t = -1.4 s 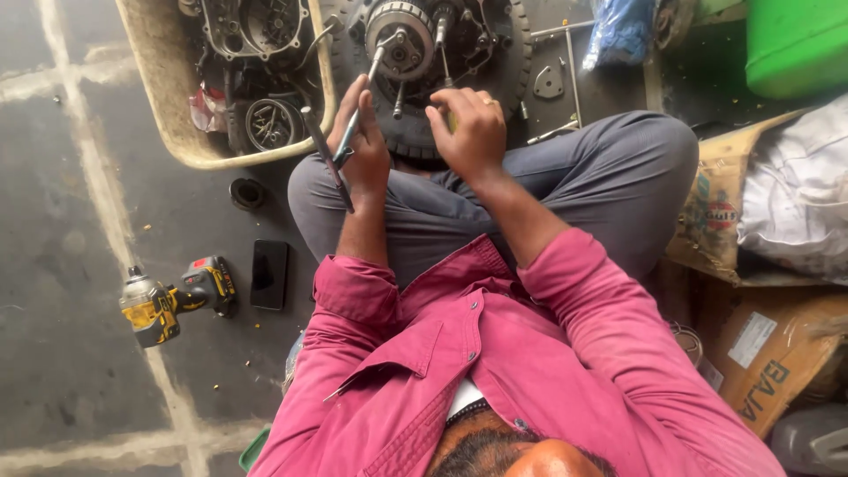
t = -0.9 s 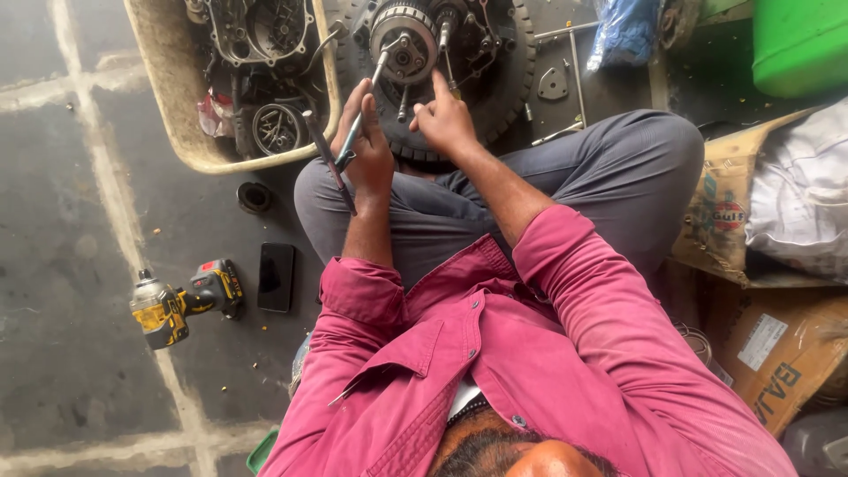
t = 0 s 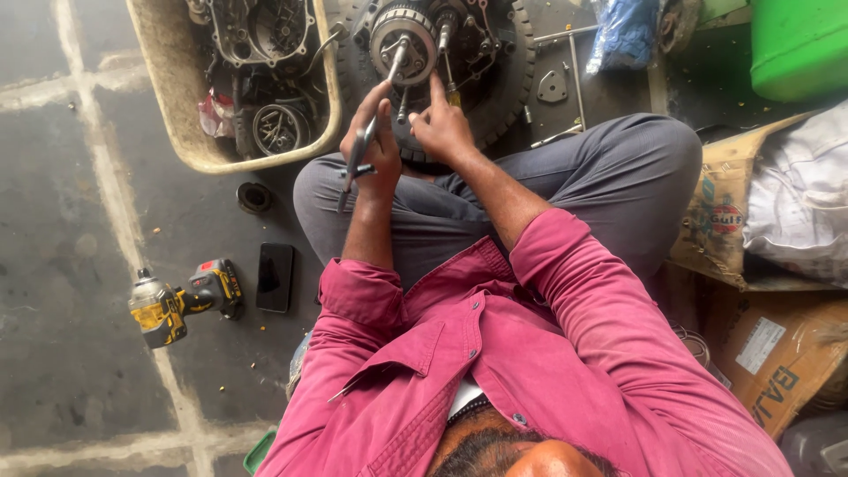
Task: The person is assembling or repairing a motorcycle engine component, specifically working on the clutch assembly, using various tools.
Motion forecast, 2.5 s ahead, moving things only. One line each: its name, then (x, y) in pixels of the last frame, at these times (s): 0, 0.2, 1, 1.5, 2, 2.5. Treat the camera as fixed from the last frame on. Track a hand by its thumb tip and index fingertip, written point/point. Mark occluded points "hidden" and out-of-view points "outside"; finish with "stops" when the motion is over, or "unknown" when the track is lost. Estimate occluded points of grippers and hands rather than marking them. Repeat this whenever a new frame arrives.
T-handle socket wrench: (371, 127) (374, 128) (391, 125) (389, 129) (382, 127) (392, 130)
left hand: (385, 105)/(383, 87) (390, 106)/(390, 90) (401, 114)/(399, 93) (382, 117)/(398, 92) (386, 118)/(402, 95) (387, 126)/(409, 102)
right hand: (412, 117)/(440, 67) (410, 117)/(438, 66) (356, 174)/(370, 124) (360, 169)/(357, 131) (363, 151)/(362, 133) (365, 182)/(355, 164)

